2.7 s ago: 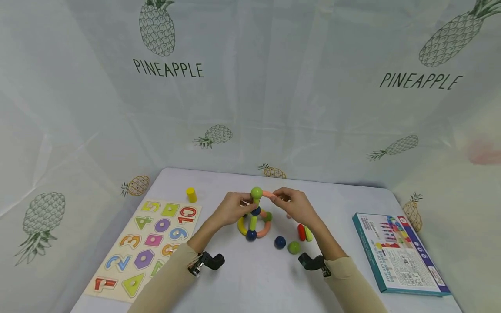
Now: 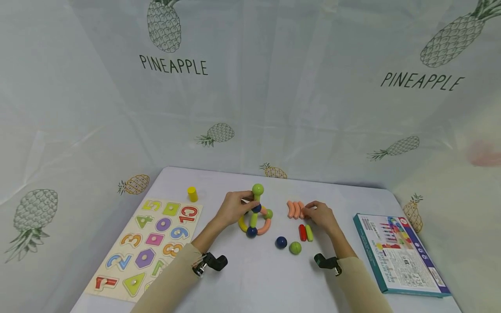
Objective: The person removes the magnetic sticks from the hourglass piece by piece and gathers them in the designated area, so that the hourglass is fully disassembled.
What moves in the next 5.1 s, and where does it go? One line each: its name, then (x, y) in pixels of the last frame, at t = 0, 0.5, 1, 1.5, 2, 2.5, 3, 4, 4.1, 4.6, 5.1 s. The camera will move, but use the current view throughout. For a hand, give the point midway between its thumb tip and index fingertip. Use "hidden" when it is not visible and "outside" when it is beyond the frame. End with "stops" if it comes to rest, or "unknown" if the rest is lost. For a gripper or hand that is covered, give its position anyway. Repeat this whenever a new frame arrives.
green magnetic ball: (258, 189) (258, 189) (258, 189) (258, 188) (263, 185) (279, 216) (279, 234) (282, 249) stops
dark blue magnetic ball: (281, 243) (281, 243) (281, 243) (281, 243) (281, 243) (281, 243) (282, 247) (281, 262) stops
right hand: (308, 211) (303, 200) (263, 188) (258, 190) (264, 187) (279, 218) (280, 237) (277, 222) (276, 216) (261, 199) (257, 198)

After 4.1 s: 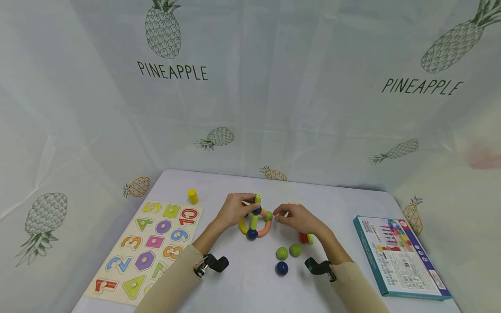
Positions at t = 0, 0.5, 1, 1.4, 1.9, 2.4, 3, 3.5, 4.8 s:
short green magnetic stick: (258, 199) (258, 201) (258, 201) (262, 200) (291, 205) (317, 223) (316, 236) (316, 236) hidden
left hand: (260, 204) (261, 209) (261, 210) (261, 209) (260, 209) (261, 210) (260, 210) (260, 210) (258, 215)
right hand: (276, 220) (261, 203) (257, 202) (262, 200) (291, 205) (318, 222) (316, 234) (317, 233) (265, 211)

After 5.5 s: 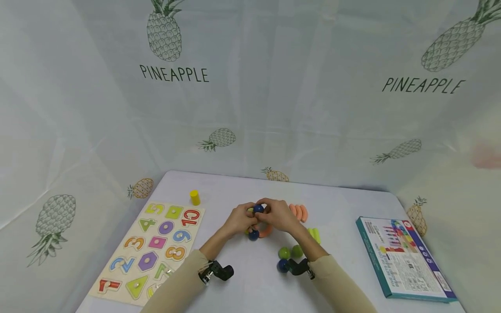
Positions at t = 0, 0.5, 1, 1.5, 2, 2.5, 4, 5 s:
dark blue magnetic ball: (258, 210) (259, 209) (261, 209) (273, 219) (271, 252) (273, 256) stops
right hand: (257, 213) (256, 214) (258, 212) (272, 223) (272, 257) (273, 259) (262, 217) (265, 213)

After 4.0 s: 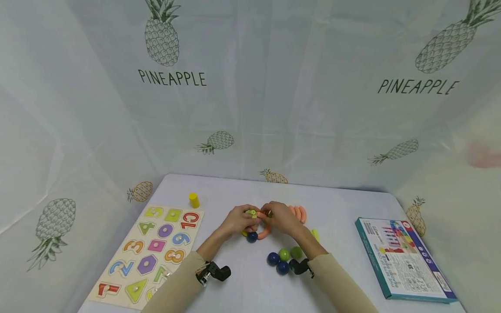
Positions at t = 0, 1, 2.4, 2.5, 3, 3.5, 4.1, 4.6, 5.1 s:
short pink magnetic stick: (262, 216) (264, 211) (325, 239) (323, 238) stops
green magnetic ball: (268, 214) (268, 214) (268, 214) (268, 214) (268, 214) (268, 214) hidden hidden (257, 206)
yellow curved magnetic stick: hidden hidden (260, 214) (260, 214) (260, 214) (260, 214) (260, 214) (256, 210) (249, 207)
left hand: (261, 219) (261, 218) (261, 219) (261, 218) (260, 219) (261, 219) (259, 215) (252, 212) (250, 213)
right hand: (261, 219) (264, 215) (325, 237) (325, 237) (323, 235) (319, 226) (261, 228) (254, 228) (260, 222)

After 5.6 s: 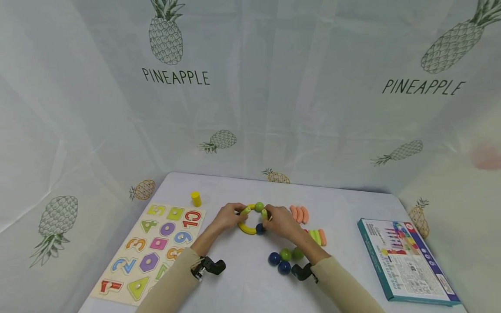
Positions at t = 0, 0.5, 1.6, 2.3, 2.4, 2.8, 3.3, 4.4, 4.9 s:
short green magnetic stick: (265, 215) (301, 204) (328, 238) stops
short green magnetic stick: (245, 211) (245, 211) (241, 210) (252, 218) (253, 220) (254, 220) (252, 221) (334, 232) (334, 237)
dark blue magnetic ball: (260, 229) (261, 228) (265, 219) (270, 219) (269, 219) hidden hidden (264, 211) (264, 211)
green magnetic ball: (259, 207) (256, 207) (253, 202) (251, 206) (251, 207) (250, 207) (251, 207) (241, 208) (241, 209)
pink curved magnetic stick: hidden (264, 215) (263, 208) (263, 209) (262, 210) (261, 207) (261, 207) (253, 206) (253, 206)
yellow curved magnetic stick: (247, 230) (247, 231) (254, 227) (261, 230) (261, 231) (260, 232) (259, 231) (262, 224) (263, 224)
yellow curved magnetic stick: (251, 207) (248, 207) (245, 205) hidden hidden hidden (245, 222) stops
left hand: (248, 215) (247, 216) (244, 216) (253, 226) stops
right hand: (264, 220) (302, 207) (329, 237) (279, 222) (269, 225) (256, 225) (253, 223) (338, 234) (338, 239)

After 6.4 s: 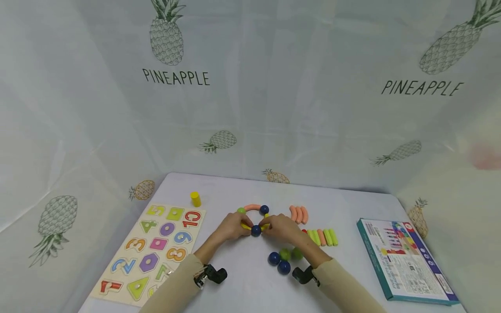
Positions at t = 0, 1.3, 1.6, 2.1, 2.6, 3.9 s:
dark blue magnetic ball: (256, 230) (256, 230) (256, 231) (261, 237) (262, 249) (262, 259)
left hand: (253, 233) (253, 233) (253, 234) (252, 233) (253, 234) (247, 213)
right hand: (263, 232) (257, 235) (257, 236) (263, 242) (265, 255) (260, 243)

